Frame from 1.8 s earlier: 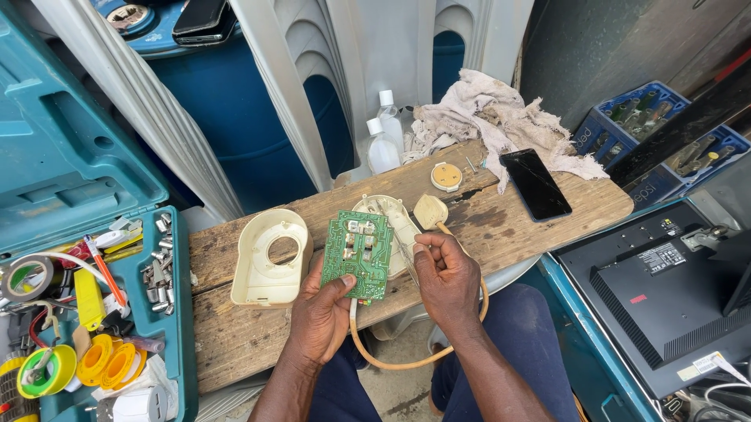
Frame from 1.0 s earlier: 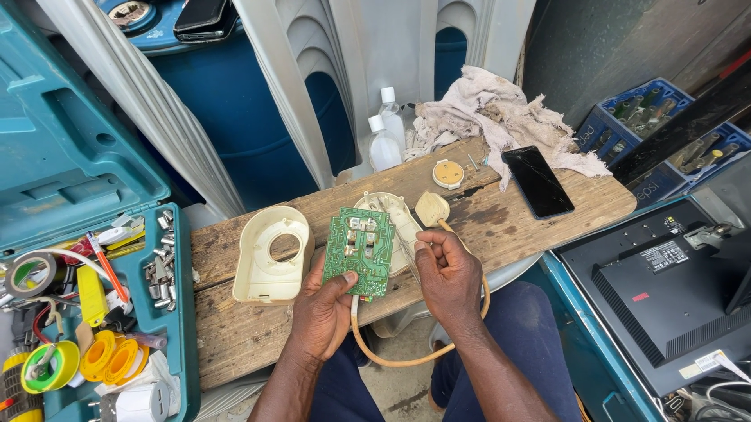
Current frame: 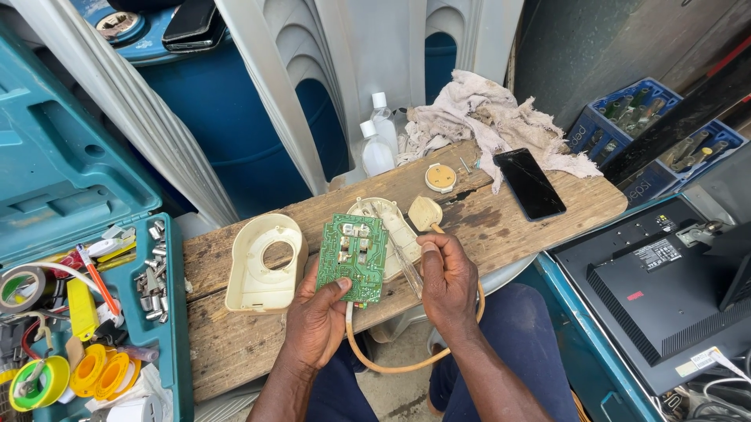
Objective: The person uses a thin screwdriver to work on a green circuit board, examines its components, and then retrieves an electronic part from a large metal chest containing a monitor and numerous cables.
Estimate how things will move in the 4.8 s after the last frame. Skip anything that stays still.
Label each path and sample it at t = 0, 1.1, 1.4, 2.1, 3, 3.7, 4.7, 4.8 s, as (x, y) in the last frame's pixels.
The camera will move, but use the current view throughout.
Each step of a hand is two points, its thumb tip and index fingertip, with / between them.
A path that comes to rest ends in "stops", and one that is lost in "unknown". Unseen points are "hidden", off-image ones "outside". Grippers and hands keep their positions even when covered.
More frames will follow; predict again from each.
left hand: (346, 280)/(337, 244) (345, 281)/(334, 246) (345, 281)/(336, 245) (347, 282)/(339, 247) (314, 258)/(341, 243) (350, 279)/(343, 245) (334, 273)/(332, 242) (335, 271)/(333, 243)
right hand: (429, 247)/(418, 243) (423, 252)/(413, 247) (440, 247)/(423, 247) (421, 252)/(418, 248) (423, 251)/(416, 246) (420, 252)/(415, 247) (366, 311)/(365, 282) (366, 310)/(365, 279)

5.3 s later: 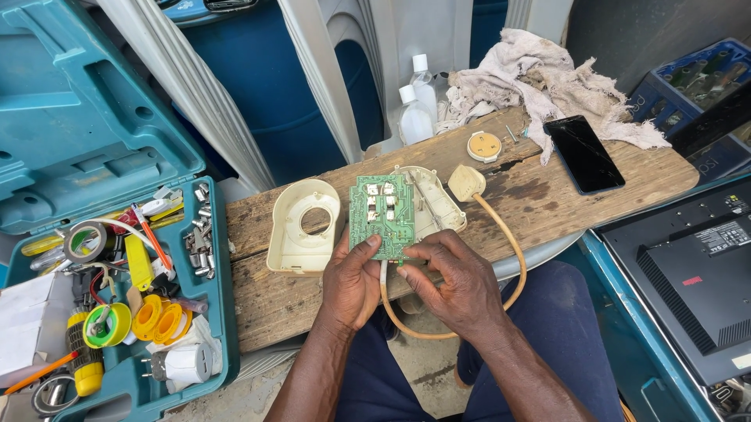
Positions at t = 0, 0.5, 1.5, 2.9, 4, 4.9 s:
green and orange circuit board with attached power cord: (383, 218) (381, 217) (381, 208) (394, 190) (393, 201) (396, 220)
left hand: (376, 236)/(373, 208) (378, 236)/(375, 210) (342, 225)/(388, 209) (358, 230)/(394, 208) (358, 230)/(393, 212) (371, 238)/(386, 215)
right hand: (403, 269)/(407, 252) (405, 264)/(405, 248) (422, 209)/(417, 198) (435, 166)/(426, 165) (436, 191)/(425, 187) (438, 246)/(434, 239)

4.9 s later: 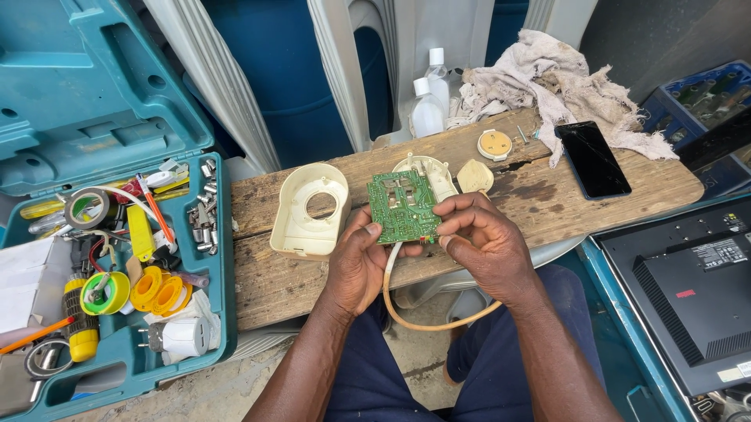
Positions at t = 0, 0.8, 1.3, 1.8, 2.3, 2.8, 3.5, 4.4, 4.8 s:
green and orange circuit board with attached power cord: (404, 207) (401, 209) (399, 210) (396, 212) (398, 211) (402, 208) (377, 201) (369, 204) (369, 202)
thin screwdriver with clear handle: (452, 201) (452, 201) (452, 201) (452, 201) (452, 201) (452, 201) (452, 201) (465, 198) (479, 174)
left hand: (377, 223)/(393, 203) (372, 226)/(383, 193) (376, 222)/(382, 195) (373, 220)/(382, 198) (380, 218)/(382, 188) (408, 212)/(374, 184) (384, 221)/(394, 201) (354, 216)/(395, 199) (358, 213)/(393, 191)
right hand: (444, 236)/(440, 229) (433, 231)/(439, 201) (433, 230)/(437, 203) (430, 231)/(430, 205) (421, 243)/(431, 198) (420, 243)/(434, 197) (509, 198)/(513, 182) (456, 232)/(457, 214) (481, 220)/(469, 207)

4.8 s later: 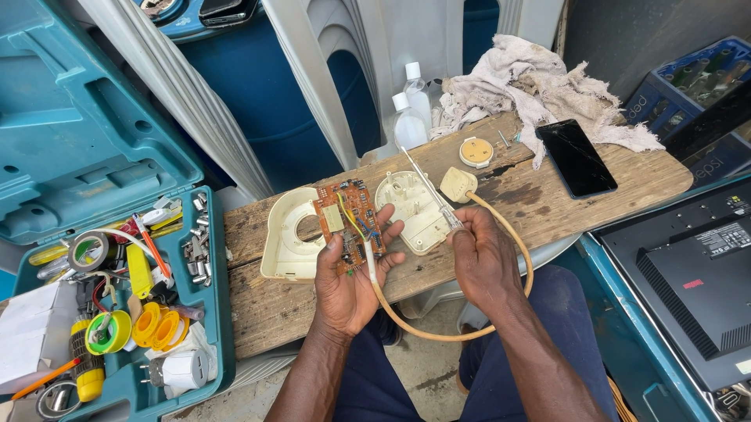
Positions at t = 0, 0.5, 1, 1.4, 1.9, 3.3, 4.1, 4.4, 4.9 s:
green and orange circuit board with attached power cord: (350, 224) (359, 220) (360, 223) (362, 223) stops
thin screwdriver with clear handle: (435, 196) (420, 206) (412, 210) (410, 211) (406, 214) (388, 245) (442, 199) (512, 174) (508, 175)
left hand: (339, 236)/(374, 210) (341, 235)/(371, 207) (339, 244)/(371, 208) (341, 245)/(375, 209) (343, 243)/(379, 209) (354, 245)/(389, 219) (351, 242)/(384, 212) stops
right hand: (464, 231)/(453, 218) (431, 236)/(422, 234) (425, 236)/(419, 232) (424, 237)/(418, 235) (416, 243)/(414, 239) (390, 263)/(387, 232) (441, 225)/(442, 221) (497, 199)/(499, 195) (491, 205)/(489, 196)

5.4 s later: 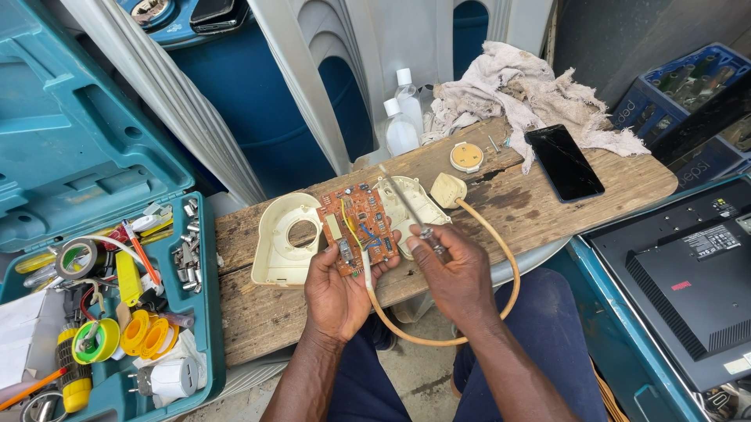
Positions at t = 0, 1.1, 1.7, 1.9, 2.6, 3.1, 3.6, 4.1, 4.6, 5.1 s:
green and orange circuit board with attached power cord: (358, 227) (374, 223) (368, 228) (366, 227) (366, 225) (368, 225) (365, 225) (366, 223) stops
left hand: (335, 244)/(369, 218) (365, 240)/(361, 214) (368, 240)/(364, 225) (369, 239)/(362, 224) (380, 245)/(363, 224) (381, 244)/(364, 226) (372, 243)/(360, 223) (356, 236)/(356, 219) (364, 237)/(362, 222) (367, 238)/(367, 223)

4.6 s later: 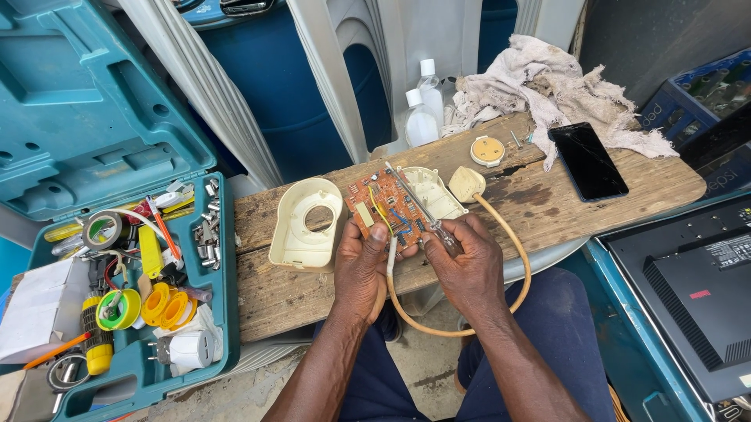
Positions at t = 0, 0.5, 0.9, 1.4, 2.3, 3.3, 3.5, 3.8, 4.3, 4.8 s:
green and orange circuit board with attached power cord: (388, 210) (391, 210) (389, 211) (388, 212) (382, 211) (396, 220) (388, 228) (389, 226) stops
thin screwdriver with clear handle: (422, 209) (427, 213) (483, 194) (432, 206) (426, 212) (430, 206) (421, 210) (437, 201) stops
left hand: (384, 225)/(382, 210) (387, 225)/(386, 211) (384, 223)/(386, 207) (378, 220)/(384, 208) (353, 214)/(373, 196) (393, 234)/(378, 203) (385, 235)/(374, 219) (393, 233)/(377, 225) (372, 226)/(370, 222) (367, 227)/(371, 230)
right hand: (430, 231)/(433, 225) (434, 229)/(427, 223) (463, 215)/(454, 223) (424, 233)/(424, 219) (407, 237)/(418, 219) (430, 244)/(417, 232) (425, 246)/(411, 237) (428, 245)/(420, 230) (428, 240)/(423, 237) (429, 239)/(426, 239)

